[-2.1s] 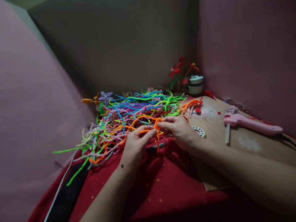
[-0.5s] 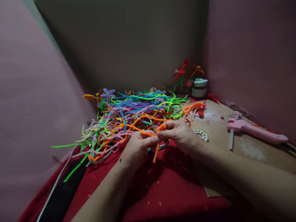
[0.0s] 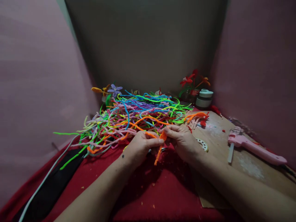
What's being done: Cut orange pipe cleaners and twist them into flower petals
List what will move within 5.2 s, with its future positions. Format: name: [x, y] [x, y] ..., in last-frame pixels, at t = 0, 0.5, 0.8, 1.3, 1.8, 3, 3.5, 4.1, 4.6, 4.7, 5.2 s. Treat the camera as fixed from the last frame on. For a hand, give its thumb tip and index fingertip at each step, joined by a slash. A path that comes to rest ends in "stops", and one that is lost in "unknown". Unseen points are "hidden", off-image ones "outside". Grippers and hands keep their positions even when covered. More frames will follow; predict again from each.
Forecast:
orange pipe cleaner petal: [163, 138] [164, 129] [164, 131] [165, 132] [165, 130] [165, 131] [168, 128] [164, 126] [160, 130] [156, 130] [154, 120]
left hand: [166, 142]/[162, 147] [163, 139]/[162, 140] [162, 138]/[161, 138] [160, 139]/[162, 140] [161, 134]/[161, 138] [161, 142]/[162, 152] [157, 139]/[156, 143] [160, 138]/[162, 146] [161, 130]/[161, 130] [159, 130]/[158, 131] [158, 124]/[157, 127]
right hand: [164, 129]/[165, 137] [161, 130]/[162, 134] [161, 134]/[162, 139] [162, 137]/[164, 143] [162, 134]/[162, 138] [162, 137]/[163, 141] [165, 132]/[169, 135] [162, 133]/[163, 137] [159, 139]/[161, 142] [157, 142]/[162, 146] [160, 139]/[161, 141]

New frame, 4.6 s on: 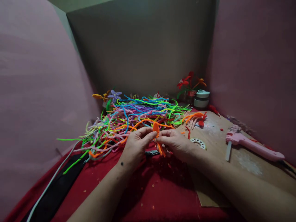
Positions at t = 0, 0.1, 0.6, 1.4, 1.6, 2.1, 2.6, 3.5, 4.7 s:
orange pipe cleaner petal: [156, 132] [153, 132] [150, 122] hidden hidden hidden hidden hidden hidden
long orange pipe cleaner: [148, 120] [148, 120] [148, 120] [148, 120] [148, 120] [148, 120] [156, 124] [186, 115] [167, 129]
left hand: [157, 131]/[158, 132] [155, 132]/[156, 133] [154, 126]/[154, 129] [192, 111]/[188, 116] [170, 111]/[166, 117] [135, 125]/[137, 126] [140, 125]/[140, 128] [138, 129]/[138, 132] [148, 129]/[150, 127]
right hand: [156, 141]/[158, 143] [154, 143]/[159, 148] [157, 140]/[157, 142] [156, 191]/[156, 183] [156, 196]/[156, 190] [150, 187]/[149, 186] [157, 122]/[153, 128] [186, 104]/[188, 116] [173, 163]/[164, 156]

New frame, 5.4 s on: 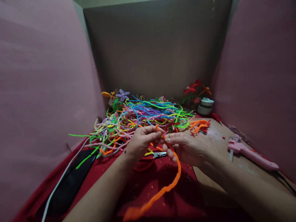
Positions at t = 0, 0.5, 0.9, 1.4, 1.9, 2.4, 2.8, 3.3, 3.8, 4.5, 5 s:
long orange pipe cleaner: [179, 170] [188, 169] [187, 169] [186, 168] [186, 169] [187, 171] [186, 171] [185, 172] [186, 173] [187, 174] [185, 176]
red and yellow handled scissors: [155, 155] [155, 155] [156, 155] [150, 148] [153, 137] [154, 138] [153, 138] [154, 139] [156, 141] [158, 143] [158, 143]
left hand: [161, 132]/[163, 133] [156, 145]/[155, 146] [152, 157]/[154, 156] [147, 150]/[154, 145] [148, 142]/[151, 136] [148, 142]/[152, 137] [145, 143]/[150, 137] [148, 144]/[151, 142] [147, 146]/[153, 142] [151, 149]/[156, 144] [152, 150]/[156, 144]
right hand: [168, 141]/[164, 143] [171, 136]/[173, 140] [175, 132]/[179, 136] [180, 129]/[180, 133] [175, 131]/[176, 136] [179, 135]/[176, 133] [177, 135]/[175, 134] [175, 134]/[171, 126] [175, 136]/[172, 121] [176, 137]/[170, 129] [177, 136]/[175, 138]

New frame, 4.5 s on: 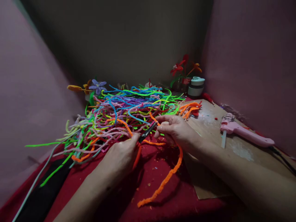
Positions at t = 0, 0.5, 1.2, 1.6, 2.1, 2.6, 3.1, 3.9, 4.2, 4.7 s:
long orange pipe cleaner: [180, 162] [179, 163] [179, 164] [177, 164] [176, 165] [176, 161] [180, 170] [183, 169] [179, 163] [179, 162]
red and yellow handled scissors: [142, 138] [144, 137] [146, 138] [147, 138] [147, 138] [130, 125] [123, 122] [126, 125] [137, 132] [141, 134]
left hand: [133, 146]/[140, 139] [135, 147]/[141, 139] [136, 149]/[142, 140] [139, 151]/[145, 143] [137, 150]/[142, 144] [139, 137]/[135, 129] [146, 136]/[136, 124] [138, 135]/[134, 126] [131, 143]/[138, 133] [133, 144]/[138, 137]
right hand: [159, 130]/[153, 120] [160, 127]/[158, 130] [162, 128]/[159, 132] [162, 127]/[159, 132] [161, 129]/[158, 134] [153, 127]/[154, 131] [149, 142]/[148, 149] [149, 140]/[151, 145] [156, 131]/[152, 130] [157, 130]/[156, 132]

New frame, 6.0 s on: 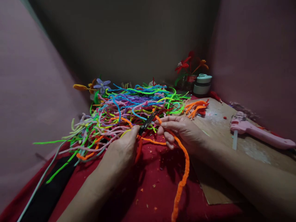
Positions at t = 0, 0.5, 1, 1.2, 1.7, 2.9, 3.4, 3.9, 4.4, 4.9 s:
long orange pipe cleaner: [187, 162] [187, 160] [187, 162] [190, 165] [191, 169] [187, 173] [180, 173] [162, 147] [158, 139] [145, 142]
red and yellow handled scissors: [142, 129] [146, 132] [144, 132] [132, 123] [132, 120] [120, 119] [128, 119] [101, 116] [131, 120] [115, 121]
left hand: [133, 140]/[142, 129] [134, 144]/[143, 133] [138, 143]/[144, 135] [145, 137]/[140, 127] [150, 136]/[141, 122] [140, 132]/[131, 119] [148, 132]/[140, 122] [127, 123]/[120, 116] [149, 134]/[144, 123] [136, 128]/[130, 117]
right hand: [162, 126]/[160, 124] [163, 126]/[162, 125] [164, 126]/[163, 122] [160, 130]/[158, 129] [152, 143]/[149, 147] [150, 147]/[149, 152] [152, 142]/[150, 149] [153, 143]/[151, 150] [153, 141]/[152, 148] [152, 149]/[152, 152]

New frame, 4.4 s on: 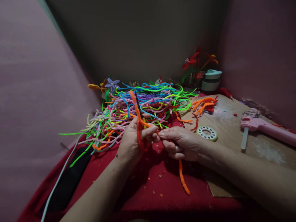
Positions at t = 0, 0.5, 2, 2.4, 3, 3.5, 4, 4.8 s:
long orange pipe cleaner: [164, 133] [152, 135] [150, 131] [153, 130] [167, 119] [167, 118] [167, 119] [164, 121]
red and yellow handled scissors: [139, 115] [125, 115] [133, 113] [138, 114] [149, 127] [149, 127] [150, 127] [139, 119]
left hand: [156, 127]/[151, 118] [144, 122]/[138, 112] [149, 123]/[143, 117] [154, 125]/[149, 120] [146, 134]/[151, 129] [142, 134]/[147, 129] [142, 134]/[147, 129] [148, 128]/[145, 122]
right hand: [159, 135]/[159, 140] [159, 141]/[158, 144] [157, 140]/[156, 143] [158, 136]/[158, 138] [166, 120]/[169, 124] [168, 120]/[169, 122] [168, 122]/[171, 125] [165, 124]/[167, 127]

